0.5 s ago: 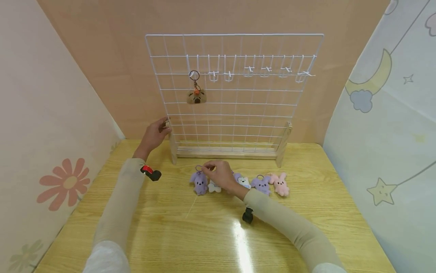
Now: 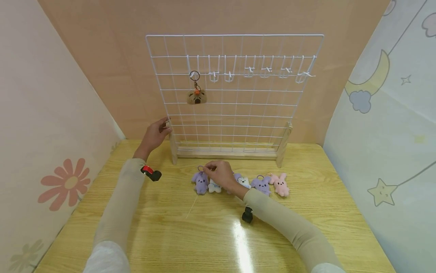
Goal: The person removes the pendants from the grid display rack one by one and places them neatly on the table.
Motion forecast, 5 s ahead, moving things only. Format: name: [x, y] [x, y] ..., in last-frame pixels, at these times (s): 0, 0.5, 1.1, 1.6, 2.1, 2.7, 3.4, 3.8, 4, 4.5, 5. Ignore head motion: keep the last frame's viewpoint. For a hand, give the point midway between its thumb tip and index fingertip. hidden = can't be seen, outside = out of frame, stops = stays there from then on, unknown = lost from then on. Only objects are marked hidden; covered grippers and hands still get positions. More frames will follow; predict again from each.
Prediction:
right hand: [205, 170] [204, 173] [205, 162] [204, 134] [202, 107] [203, 83] [200, 76] [198, 75] [199, 76] [199, 77] [198, 79]

